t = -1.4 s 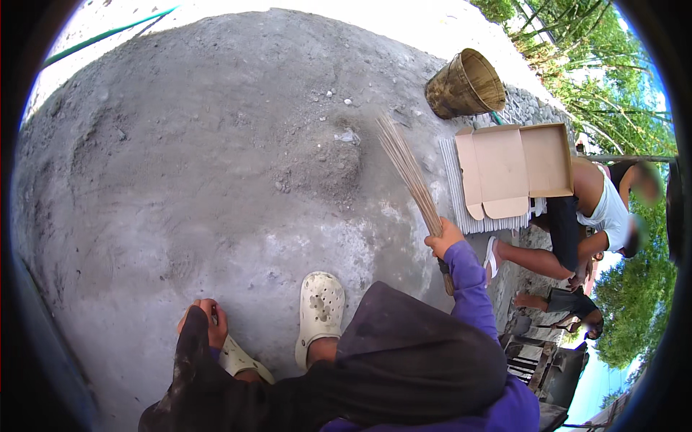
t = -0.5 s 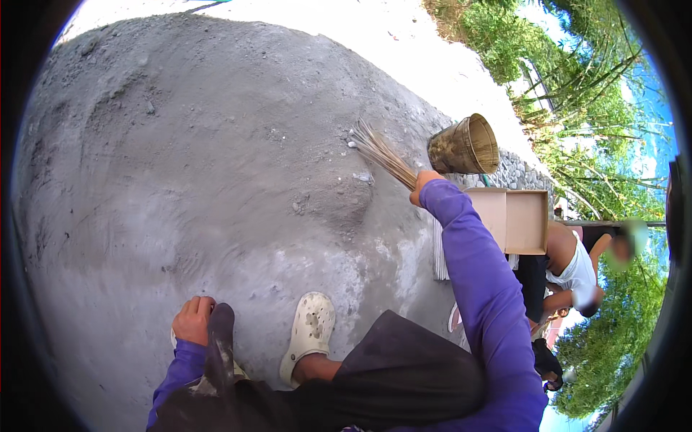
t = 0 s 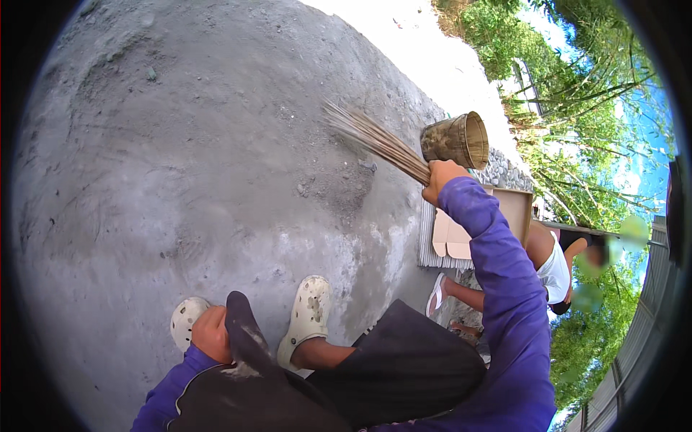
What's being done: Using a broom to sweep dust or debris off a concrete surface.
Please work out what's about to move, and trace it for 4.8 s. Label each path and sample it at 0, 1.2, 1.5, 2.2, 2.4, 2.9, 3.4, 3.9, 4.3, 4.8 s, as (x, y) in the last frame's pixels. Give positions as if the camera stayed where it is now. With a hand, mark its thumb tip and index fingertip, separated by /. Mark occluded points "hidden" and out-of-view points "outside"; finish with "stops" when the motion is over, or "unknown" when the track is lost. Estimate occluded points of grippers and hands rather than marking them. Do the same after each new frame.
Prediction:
stick broom with black-wrapped handle: (396, 152) (336, 158) (323, 196) (350, 197) (356, 216) (401, 244) (404, 158) (423, 167) (375, 171) (271, 77)
left hand: (230, 323)/(230, 319) (234, 327)/(236, 320) (238, 323)/(238, 316) (212, 298)/(212, 292) (211, 289)/(211, 284) (225, 305)/(226, 298) (230, 314)/(231, 310) (224, 315)/(218, 305) (201, 288)/(198, 276) (261, 242)/(259, 228)
right hand: (433, 190)/(438, 181) (359, 192)/(382, 206) (343, 227)/(357, 245) (354, 223)/(365, 231) (361, 241)/(373, 245) (425, 280)/(428, 256) (411, 199)/(421, 169) (424, 201)/(424, 191) (364, 209)/(369, 194) (271, 160)/(261, 140)

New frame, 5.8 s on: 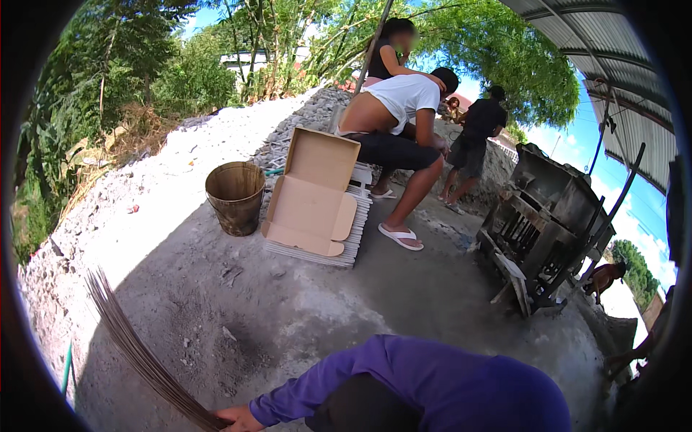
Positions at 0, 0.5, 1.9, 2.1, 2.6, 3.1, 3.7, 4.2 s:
stick broom with black-wrapped handle: (154, 376) (157, 383) (170, 384) (195, 392) (157, 385) (186, 377) (152, 373) (184, 384)
left hand: outside outside (194, 431)/(170, 420) outside/(196, 430) outside/(167, 429) outside/(175, 415) (174, 424)/(146, 405) outside/(169, 420)
right hand: outside (284, 421)/(263, 409) (334, 390)/(318, 383) (340, 391)/(324, 382) (339, 393)/(322, 382) (345, 397)/(327, 389) (341, 398)/(326, 389) (343, 398)/(333, 390)

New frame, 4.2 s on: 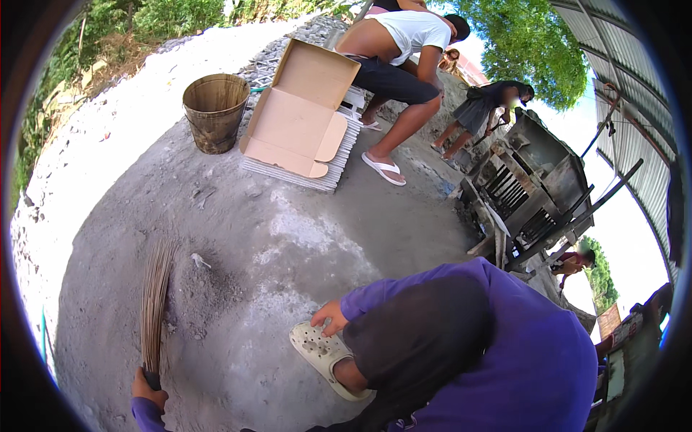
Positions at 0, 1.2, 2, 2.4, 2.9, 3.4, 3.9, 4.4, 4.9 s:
stick broom with black-wrapped handle: (152, 322) (124, 350) (216, 345) (229, 347) (224, 377) (233, 328) (237, 331) (216, 337) (209, 280)
left hand: (161, 391)/(140, 368) (176, 406)/(158, 405) (279, 376)/(267, 381) (313, 379)/(293, 377) (333, 391)/(304, 374) (297, 417)/(294, 416) (295, 415)/(291, 415) (293, 414)/(289, 414) (289, 415)/(285, 416)
right hand: (321, 336)/(310, 325) (328, 326)/(318, 317) (317, 324)/(309, 318) (294, 340)/(287, 328) (277, 393)/(238, 360) (284, 327)/(255, 320) (291, 330)/(261, 318) (263, 340)/(231, 329) (255, 279)/(227, 269)

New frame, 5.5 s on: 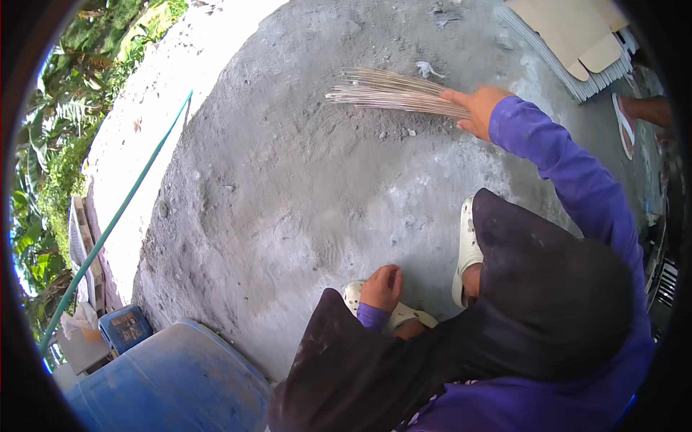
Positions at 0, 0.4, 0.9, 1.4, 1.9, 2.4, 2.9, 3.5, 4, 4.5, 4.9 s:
stick broom with black-wrapped handle: (416, 96) (448, 73) (432, 108) (432, 109) (431, 109) (431, 108) (485, 84) (486, 107) (458, 115) (470, 91) (472, 102)
right hand: (465, 125)/(445, 94) (502, 124)/(489, 85) (473, 161)/(467, 133) (471, 161)/(465, 134) (471, 161)/(463, 132) (473, 160)/(466, 130) (512, 135)/(515, 82) (502, 106)/(486, 132) (472, 123)/(465, 144) (481, 85)/(471, 112) (486, 98)/(467, 107)

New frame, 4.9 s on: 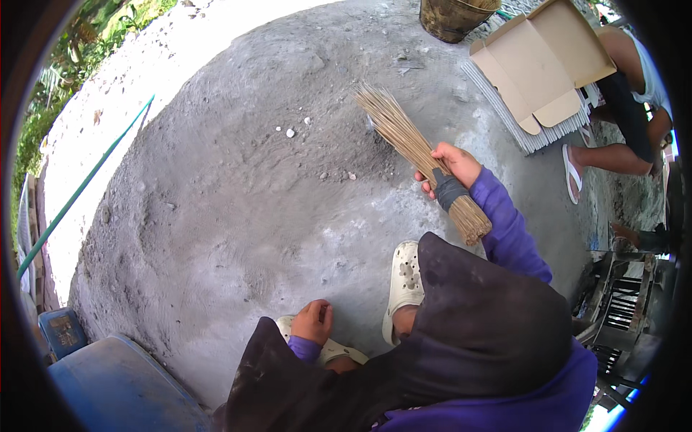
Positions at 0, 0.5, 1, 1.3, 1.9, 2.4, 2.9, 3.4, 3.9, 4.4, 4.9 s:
stick broom with black-wrapped handle: (418, 153) (414, 146) (419, 132) (416, 150) (431, 138) (408, 144) (395, 155) (382, 176) (394, 178) (389, 187) (395, 190)
right hand: (433, 151)/(413, 157) (435, 144)/(413, 151) (441, 132)/(418, 143) (439, 153)/(418, 160) (459, 139)/(432, 142) (440, 149)/(414, 146) (425, 159)/(403, 158) (417, 183)/(399, 174) (434, 192)/(415, 176) (444, 216)/(428, 199) (458, 223)/(440, 201)

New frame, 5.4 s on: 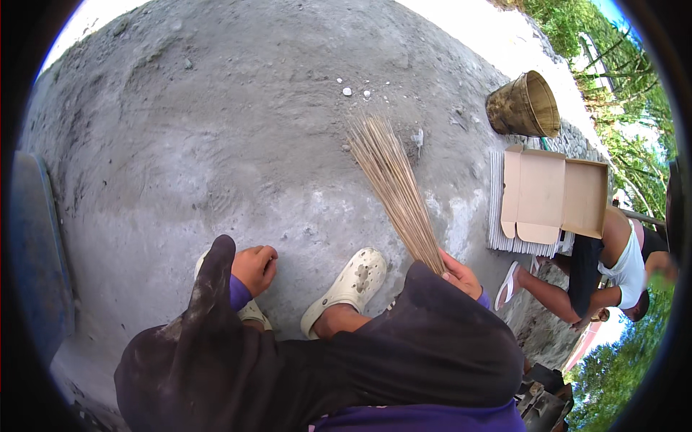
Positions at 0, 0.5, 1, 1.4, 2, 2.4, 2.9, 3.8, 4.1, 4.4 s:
stick broom with black-wrapped handle: (405, 211) (409, 219) (414, 228) (437, 240) (435, 227) (433, 223) (431, 211) (438, 231) (478, 256) (410, 243)
left hand: (273, 264)/(273, 259) (273, 266)/(273, 260) (274, 267)/(274, 261) (272, 268)/(273, 263) (270, 265)/(271, 260) (271, 267)/(271, 262) (273, 266)/(274, 261) (288, 219)/(305, 209) (441, 259)/(507, 227) (387, 259)/(439, 237)
right hand: (443, 274)/(435, 249) (441, 282)/(434, 258) (445, 300)/(443, 271) (460, 313)/(459, 284) (460, 288)/(459, 262) (459, 279)/(458, 255) (463, 269)/(458, 246) (460, 312)/(468, 272) (502, 288)/(522, 254) (391, 307)/(404, 288)

